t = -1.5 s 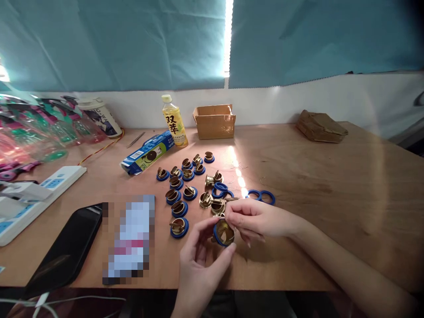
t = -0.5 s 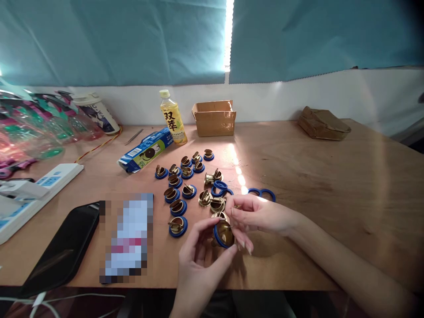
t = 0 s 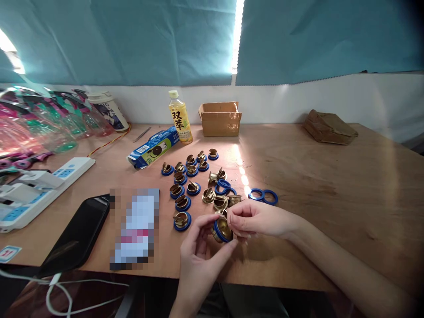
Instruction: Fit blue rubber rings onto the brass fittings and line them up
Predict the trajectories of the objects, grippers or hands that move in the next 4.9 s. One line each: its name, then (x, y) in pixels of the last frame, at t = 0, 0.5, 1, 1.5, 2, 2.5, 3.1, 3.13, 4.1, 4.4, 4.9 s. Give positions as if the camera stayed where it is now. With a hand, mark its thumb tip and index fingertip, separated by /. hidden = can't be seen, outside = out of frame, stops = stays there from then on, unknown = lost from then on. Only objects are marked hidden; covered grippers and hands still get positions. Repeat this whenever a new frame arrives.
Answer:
brass fitting with blue ring: (223, 230) (225, 231) (224, 229) (224, 227) (222, 230) (220, 227) (222, 229) (220, 230) (193, 238) (185, 240) (186, 234)
brass fitting: (224, 214) (224, 214) (224, 214) (224, 214) (224, 214) (224, 214) (224, 214) (224, 214) (224, 214) (223, 217) (224, 223)
left hand: (232, 238)/(218, 218) (235, 239)/(224, 221) (229, 240)/(220, 219) (227, 239)/(220, 212) (215, 222)/(221, 211) (212, 223)/(215, 212) (227, 235)/(218, 220) (227, 236)/(217, 221) (219, 234)/(223, 222) (224, 219)/(220, 209) (230, 228)/(223, 219)
right hand: (230, 221)/(243, 234) (224, 229)/(236, 231) (224, 233)/(236, 232) (221, 226)/(234, 231) (220, 223)/(229, 229) (221, 219)/(226, 225) (228, 221)/(233, 207) (229, 217)/(234, 204) (259, 198)/(255, 197) (256, 196)/(257, 197) (251, 197)/(256, 201)

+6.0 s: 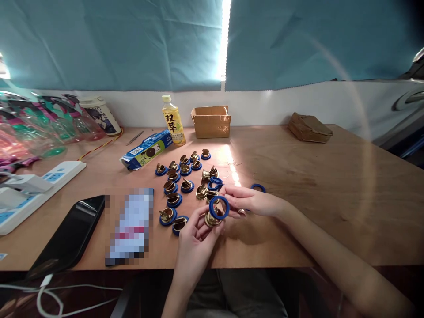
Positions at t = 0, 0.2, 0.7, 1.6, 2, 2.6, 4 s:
blue rubber ring: (219, 208) (216, 215) (216, 215) (212, 215) (212, 218) (211, 221) (214, 222)
left hand: (224, 222)/(215, 208) (221, 221)/(213, 205) (208, 216)/(214, 205) (205, 215)/(204, 201) (206, 215)/(207, 202) (206, 215)/(205, 202) (215, 222)/(206, 208)
right hand: (223, 198)/(227, 207) (219, 204)/(228, 212) (215, 202)/(225, 209) (216, 207)/(218, 208) (218, 213)/(220, 218) (217, 214)/(218, 219) (220, 217)/(219, 221)

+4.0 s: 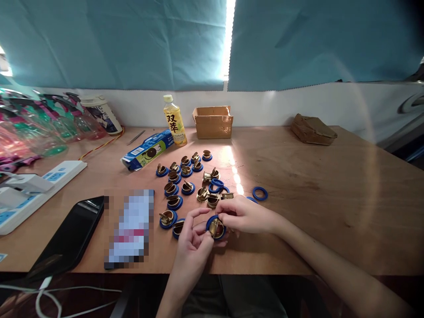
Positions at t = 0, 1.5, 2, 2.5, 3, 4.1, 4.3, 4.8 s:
brass fitting: (217, 228) (218, 224) (215, 224) (212, 215) (210, 217) (213, 215) stops
blue rubber ring: (216, 227) (218, 224) (215, 224) (212, 215) (210, 217) (211, 212) stops
left hand: (217, 226)/(208, 211) (213, 228)/(214, 208) (211, 221)/(211, 205) (212, 221)/(209, 203) (216, 225)/(207, 206) (211, 221)/(209, 207) (214, 219)/(207, 206) (207, 215)/(210, 210)
right hand: (222, 221)/(221, 225) (219, 212)/(220, 219) (217, 212)/(219, 219) (219, 214)/(207, 207) (218, 217)/(216, 218) (219, 206)/(214, 212) (218, 208)/(211, 213) (219, 206)/(215, 212)

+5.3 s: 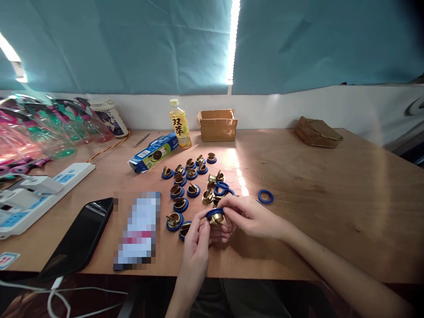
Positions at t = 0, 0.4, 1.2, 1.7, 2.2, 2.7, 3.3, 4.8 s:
blue rubber ring: (215, 213) (215, 217) (215, 225) (218, 227) stops
left hand: (211, 219)/(214, 211) (215, 219)/(213, 205) (224, 224)/(216, 211) (228, 228)/(218, 213) stops
right hand: (225, 211)/(218, 215) (226, 218)/(218, 217) (246, 180)/(244, 179) (232, 180)/(234, 176) (233, 180)/(236, 175) (233, 181)/(237, 175) (235, 179)/(233, 177) (235, 183)/(237, 183)

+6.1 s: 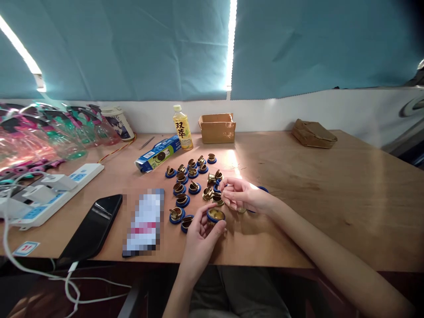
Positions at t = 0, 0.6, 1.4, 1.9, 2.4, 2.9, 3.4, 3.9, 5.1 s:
brass fitting: (215, 216) (219, 216) (219, 215) (217, 215) (210, 214) (207, 214) stops
blue rubber ring: (215, 216) (219, 216) (218, 216) (217, 216) (209, 214) (206, 215) stops
left hand: (224, 219)/(216, 207) (227, 221)/(217, 209) (227, 222)/(217, 210) (225, 223)/(215, 208) (220, 219)/(211, 206) (217, 217)/(208, 205) (216, 218)/(208, 205) (213, 217)/(208, 203) (216, 222)/(208, 206)
right hand: (221, 195)/(223, 192) (220, 210)/(220, 206) (221, 209)/(220, 207) (221, 213)/(222, 208) (212, 218)/(217, 212) (210, 214)/(220, 215) (210, 217)/(222, 216) (214, 220)/(225, 217) (217, 222)/(226, 227)

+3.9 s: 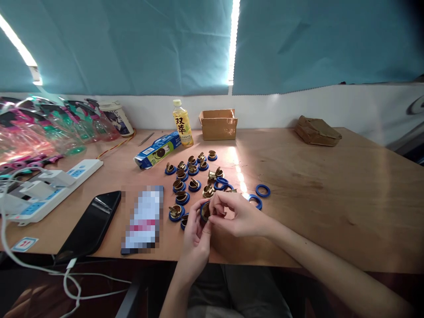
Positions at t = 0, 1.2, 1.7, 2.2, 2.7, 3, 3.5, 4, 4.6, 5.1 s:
brass fitting: (206, 211) (205, 214) (206, 214) (206, 213) (211, 210) (213, 211) (212, 214) (195, 213) stops
blue rubber ring: (205, 211) (203, 214) (205, 214) (205, 214) (210, 210) (213, 211) (216, 211) (195, 214) stops
left hand: (214, 216)/(209, 201) (216, 221)/(208, 204) (215, 220)/(209, 204) (213, 219)/(209, 204) (215, 216)/(211, 198) (216, 218)/(212, 200) (221, 218)/(212, 206) (201, 220)/(192, 205) (233, 224)/(236, 219) (230, 219)/(220, 203)
right hand: (214, 219)/(226, 215) (218, 221)/(227, 226) (217, 219)/(227, 228) (216, 222)/(227, 223) (215, 211)/(216, 199) (214, 207)/(216, 196) (229, 183)/(232, 178) (248, 182)/(251, 185) (239, 205)/(241, 200) (235, 194)/(242, 202)

